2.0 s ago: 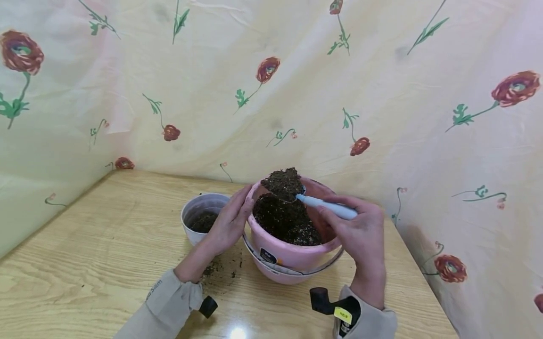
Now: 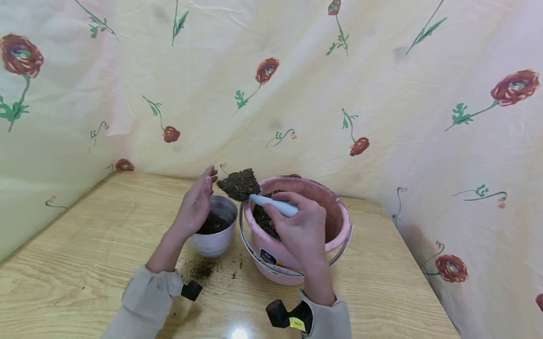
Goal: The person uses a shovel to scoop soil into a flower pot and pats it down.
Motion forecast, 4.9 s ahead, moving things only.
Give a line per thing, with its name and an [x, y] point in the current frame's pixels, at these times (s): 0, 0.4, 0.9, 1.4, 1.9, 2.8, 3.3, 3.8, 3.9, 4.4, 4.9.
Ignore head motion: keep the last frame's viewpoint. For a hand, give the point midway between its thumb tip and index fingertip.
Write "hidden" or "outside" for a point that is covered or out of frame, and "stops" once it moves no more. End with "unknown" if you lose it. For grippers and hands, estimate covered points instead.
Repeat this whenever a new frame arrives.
light blue garden shovel: [256, 199] [245, 199] [231, 206] [220, 215] [223, 221] [219, 213] [225, 205] [236, 192] [243, 189] [273, 188] [301, 194]
left hand: [220, 171] [207, 168] unknown
right hand: [276, 202] [262, 201] [247, 209] [232, 218] [232, 226] [236, 226] [242, 218] [259, 204] [265, 202] [296, 197] [330, 203]

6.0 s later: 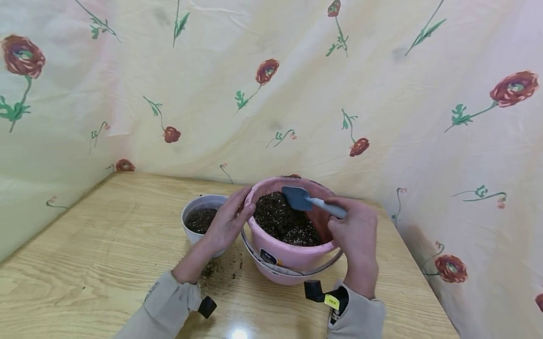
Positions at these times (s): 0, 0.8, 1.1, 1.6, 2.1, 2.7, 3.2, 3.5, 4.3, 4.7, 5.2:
light blue garden shovel: [312, 202] [297, 221] [298, 221] [297, 225] [295, 222] [297, 216] [310, 211] [314, 207] [313, 200] [305, 201] [295, 198]
right hand: [341, 210] [321, 224] [320, 223] [321, 221] [319, 215] [322, 208] [338, 207] [344, 205] [346, 201] [336, 201] [325, 197]

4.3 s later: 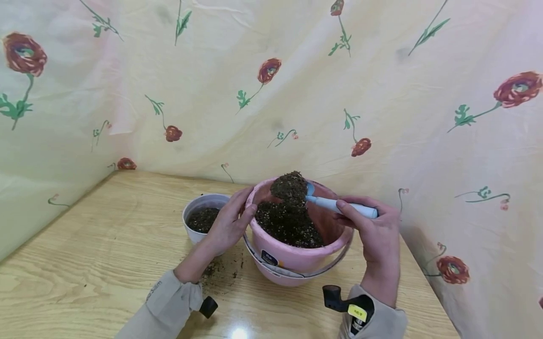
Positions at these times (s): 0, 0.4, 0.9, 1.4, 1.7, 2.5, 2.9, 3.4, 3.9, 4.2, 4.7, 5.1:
light blue garden shovel: [316, 201] [307, 201] [297, 198] [278, 196] [269, 197] [256, 197] [250, 198] [244, 198] [236, 199] [234, 200] stops
left hand: [273, 193] [264, 193] [254, 189] [242, 180] [234, 175] [226, 173] [225, 172] unknown
right hand: [348, 201] [339, 201] [327, 197] [305, 194] [296, 192] [280, 194] [273, 195] [264, 194] [252, 196] [249, 197] [248, 198] [246, 200]

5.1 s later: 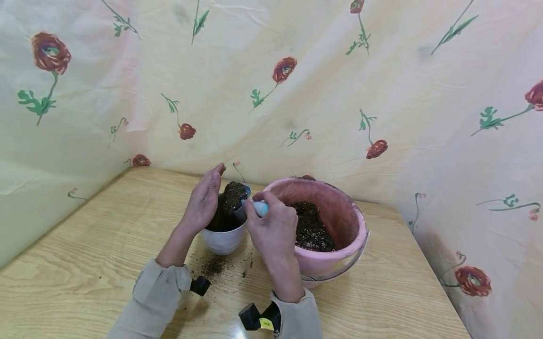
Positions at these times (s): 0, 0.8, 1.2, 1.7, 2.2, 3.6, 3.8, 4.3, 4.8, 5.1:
light blue garden shovel: [244, 202] [242, 202] [240, 201] [242, 195] [261, 187] [330, 194] [336, 199] [343, 208] [330, 212] [323, 217]
left hand: [230, 168] [230, 168] [229, 168] [228, 168] [230, 169] [248, 176] [253, 178] [271, 191] [276, 196] [279, 199]
right hand: [258, 200] [254, 203] [252, 204] [257, 205] [278, 196] [354, 199] [358, 202] [362, 210] [348, 216] [338, 220]

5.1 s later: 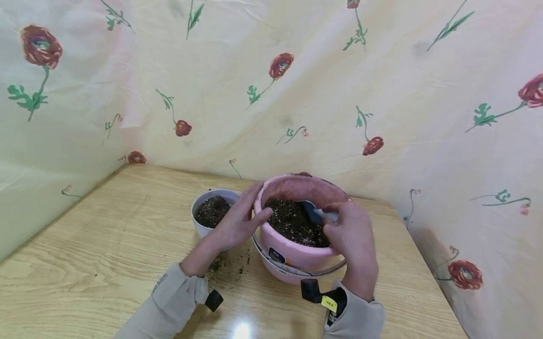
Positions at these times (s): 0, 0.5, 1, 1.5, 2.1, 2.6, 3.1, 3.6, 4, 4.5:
light blue garden shovel: [320, 214] [314, 223] [307, 224] [305, 229] [303, 229] [301, 230] [301, 235] [299, 232] [299, 228] [299, 227]
left hand: [276, 196] [280, 206] stops
right hand: [335, 216] [328, 224] [327, 226] [321, 234] [318, 229] [316, 234] [315, 235] [313, 232] stops

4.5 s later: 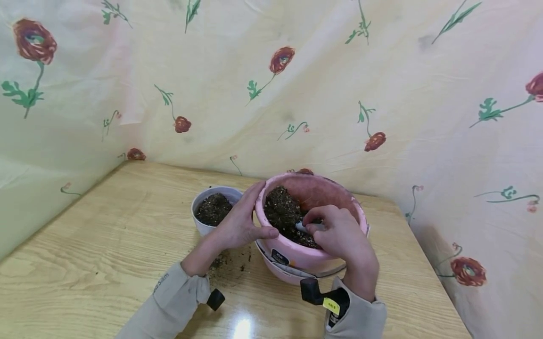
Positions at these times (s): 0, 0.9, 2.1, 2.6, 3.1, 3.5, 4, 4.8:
light blue garden shovel: [301, 225] [313, 218] [323, 214] [324, 214] [321, 213] [318, 212] [309, 212] [306, 210]
left hand: [281, 204] [281, 203] [288, 202] [285, 203] [278, 199] [272, 195] [266, 195] [261, 195]
right hand: [316, 227] [330, 221] [339, 217] [341, 218] [337, 216] [334, 216] [325, 215] [322, 213]

